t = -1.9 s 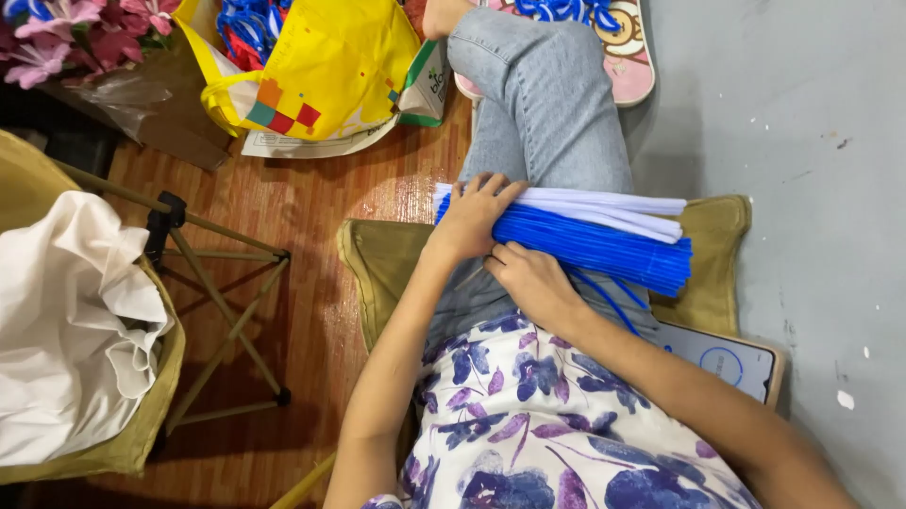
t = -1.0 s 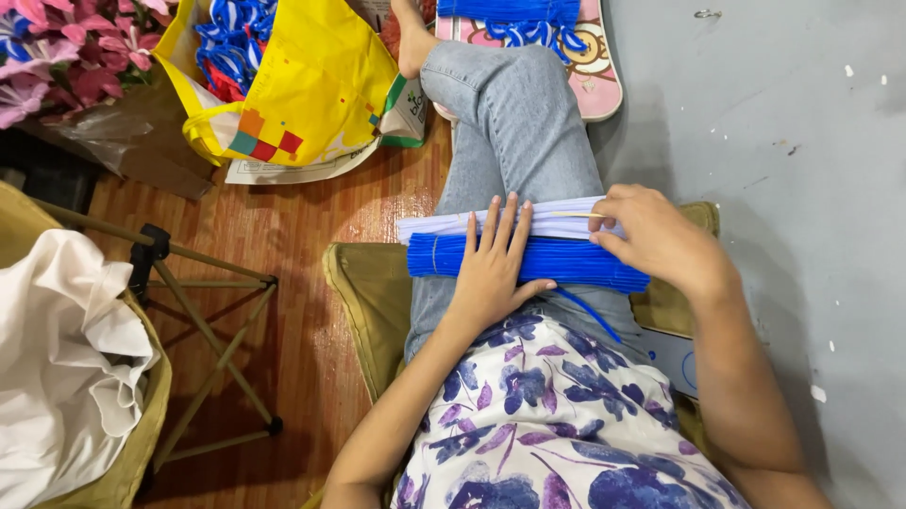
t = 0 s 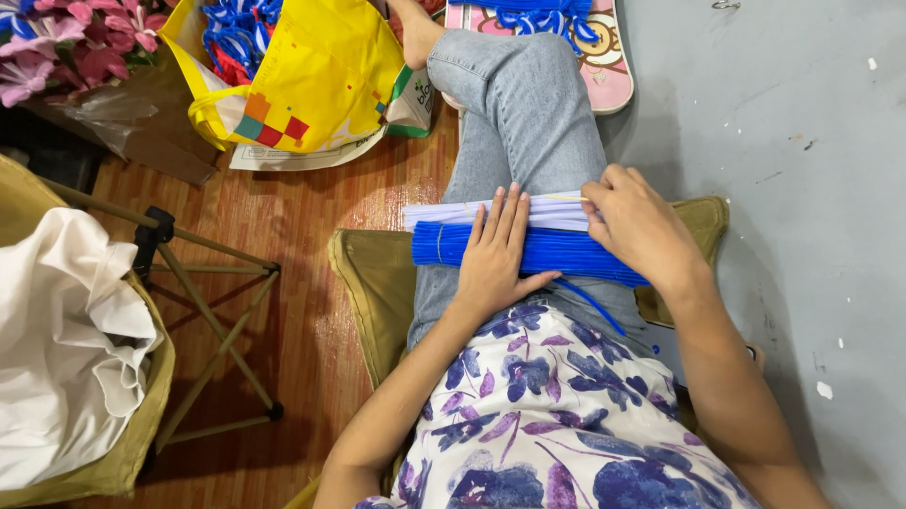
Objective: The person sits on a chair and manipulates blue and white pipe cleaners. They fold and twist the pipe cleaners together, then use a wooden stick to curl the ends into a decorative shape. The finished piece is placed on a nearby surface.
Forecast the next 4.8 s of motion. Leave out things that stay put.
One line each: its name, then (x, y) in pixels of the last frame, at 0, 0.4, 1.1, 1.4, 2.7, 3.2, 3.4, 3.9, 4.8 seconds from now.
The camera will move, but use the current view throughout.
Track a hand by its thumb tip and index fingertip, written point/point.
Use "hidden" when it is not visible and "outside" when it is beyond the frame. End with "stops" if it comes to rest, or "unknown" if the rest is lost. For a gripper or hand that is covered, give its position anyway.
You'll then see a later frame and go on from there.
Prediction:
thin wooden stick: (571, 198) (580, 205) (570, 225) (568, 226) (588, 207) (600, 262) (588, 253) (552, 228) (552, 228)
blue and white pipe cleaner bunch: hidden hidden hidden hidden (489, 185) (486, 201) (461, 199) (438, 200) (414, 208)
left hand: (562, 276)/(527, 196) (562, 276)/(529, 196) (561, 275)/(528, 196) (560, 275)/(527, 195) (469, 136)/(494, 137) (458, 153)/(478, 156) (421, 154)/(439, 151) (380, 158)/(399, 149) (344, 162)/(360, 155)
right hand: (592, 218)/(597, 214) (589, 221)/(580, 209) (582, 245)/(587, 242) (581, 246)/(593, 243) (598, 224)/(607, 236) (567, 226)/(570, 215) (535, 266)/(529, 258) (542, 263)/(535, 276) (568, 263)/(522, 272)

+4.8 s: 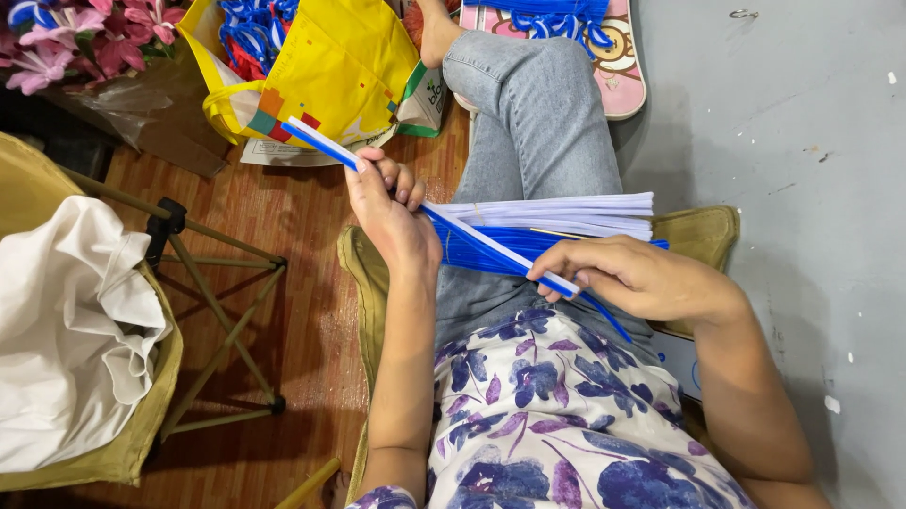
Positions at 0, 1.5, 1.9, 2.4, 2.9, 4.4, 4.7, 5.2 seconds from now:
blue and white pipe cleaner bunch: (428, 209) (493, 242) (537, 264) (625, 237) (635, 235) (602, 263) (598, 273) (612, 260)
left hand: (360, 160)/(376, 154) (449, 164)/(458, 163) (519, 167)/(535, 183) (647, 256)/(627, 273) (645, 254)/(632, 275) (609, 235)/(632, 277) (610, 245)/(623, 293) (621, 256)/(611, 295)
right hand: (580, 269)/(533, 277) (563, 306)/(547, 326) (610, 265)/(614, 253) (650, 178)/(669, 177) (657, 188)/(682, 156) (639, 208)/(647, 199) (637, 222)/(640, 209) (636, 233)/(643, 222)

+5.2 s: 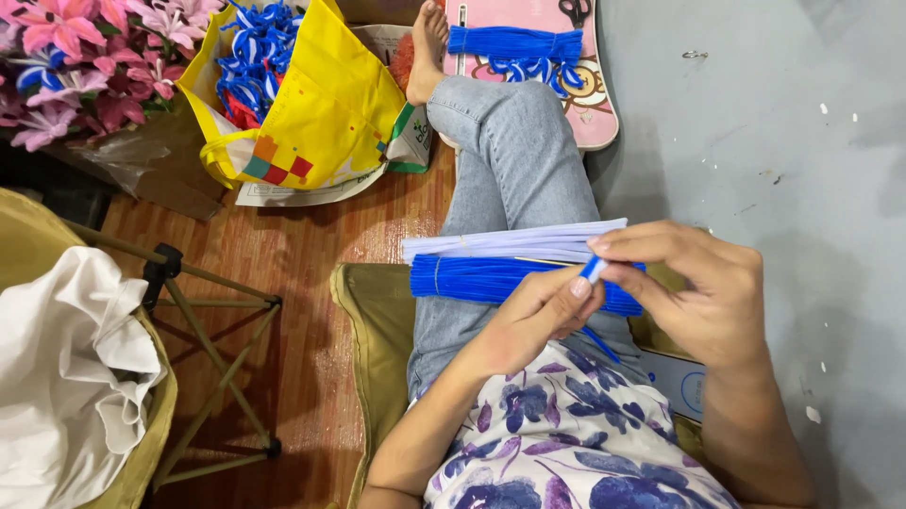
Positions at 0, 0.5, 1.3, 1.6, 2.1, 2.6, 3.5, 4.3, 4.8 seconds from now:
blue and white pipe cleaner bunch: (580, 287) (499, 259) (427, 275) (415, 278) (424, 269) (492, 257) (520, 257) (529, 236) (514, 250)
left hand: (587, 282)/(583, 320) (466, 216)/(499, 241) (380, 276)/(420, 278) (377, 275)/(413, 280) (391, 262)/(420, 267) (474, 205)/(510, 197) (514, 210)/(534, 192) (546, 241)/(566, 227) (521, 238)/(548, 257)
right hand: (601, 261)/(606, 251) (571, 236)/(574, 228) (494, 288)/(495, 270) (486, 289)/(486, 283) (483, 282)/(488, 283) (513, 278)/(492, 281) (526, 293)/(527, 275) (531, 262)/(540, 252) (521, 250)/(529, 248)

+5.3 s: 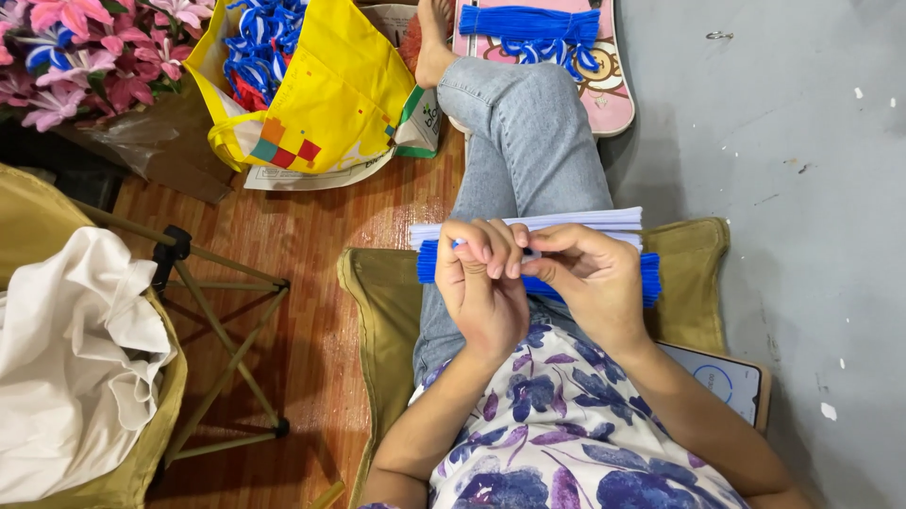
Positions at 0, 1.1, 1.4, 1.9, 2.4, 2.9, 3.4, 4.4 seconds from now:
blue and white pipe cleaner bunch: (493, 250) (491, 270) (503, 257) (514, 250) (538, 231) (538, 226) (541, 219) (539, 210)
left hand: (459, 241)/(485, 263) (479, 222)/(470, 243) (468, 214)/(477, 229) (468, 213)/(489, 223) (507, 212)/(532, 220) (507, 206)/(538, 213) (524, 205)/(537, 219) (535, 200)/(541, 201)
right hand: (523, 263)/(534, 247) (511, 289)/(533, 296) (530, 257)/(551, 295) (526, 257)/(561, 282) (551, 237)/(555, 222) (557, 231)/(559, 219) (564, 224)/(568, 216) (550, 222)/(554, 214)

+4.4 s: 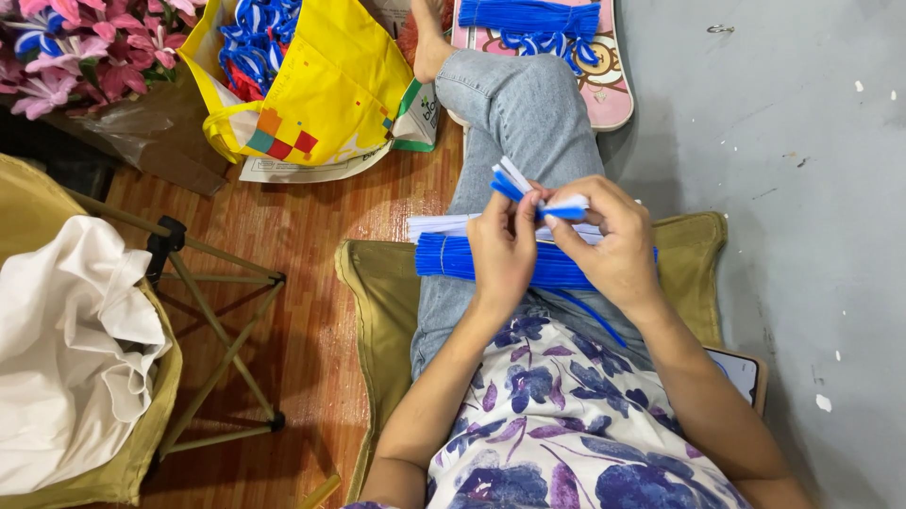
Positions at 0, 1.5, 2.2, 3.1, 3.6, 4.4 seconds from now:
blue and white pipe cleaner bunch: (538, 201) (521, 204) (559, 230) (566, 203) (411, 185) (340, 219)
single blue pipe cleaner: hidden (592, 331) (598, 267) (606, 228) (480, 180) (421, 196)
left hand: (534, 190)/(540, 192) (521, 200)/(523, 205) (565, 239)/(556, 253) (567, 208)/(590, 186) (404, 182)/(437, 184) (333, 221)/(360, 207)
right hand: (549, 212)/(553, 204) (586, 280)/(591, 294) (673, 247)/(624, 254) (560, 225)/(565, 227) (589, 206)/(562, 201) (519, 244)/(505, 235)

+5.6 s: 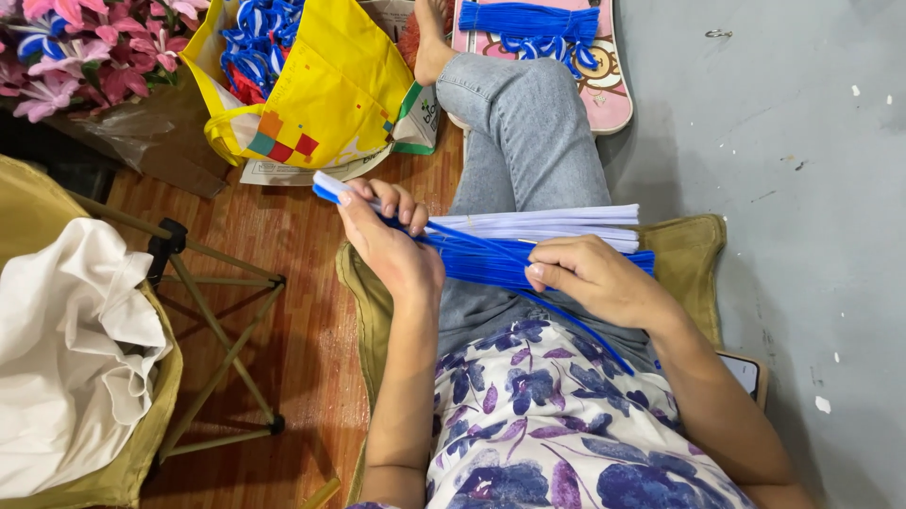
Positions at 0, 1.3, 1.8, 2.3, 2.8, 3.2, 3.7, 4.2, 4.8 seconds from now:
blue and white pipe cleaner bunch: (354, 201) (356, 194) (364, 176) (370, 180) (434, 182) (491, 209) (542, 186) (528, 189) (507, 313)
single blue pipe cleaner: (460, 239) (442, 214) (460, 229) (462, 248) (507, 270) (589, 306) (650, 301) (657, 289) (572, 246)
left hand: (341, 193)/(366, 195) (347, 198)/(378, 188) (356, 171)/(382, 170) (365, 170)/(376, 178) (427, 173)/(441, 175) (482, 192)/(505, 200) (569, 209)/(576, 204) (565, 206)/(565, 198) (524, 332)/(544, 332)
right hand: (531, 265)/(540, 293) (502, 266)/(500, 258) (524, 255)/(533, 281) (506, 279)/(538, 303) (565, 331)/(597, 348) (554, 253)/(533, 247) (594, 250)/(580, 252) (578, 218)/(586, 236) (551, 307)/(563, 306)

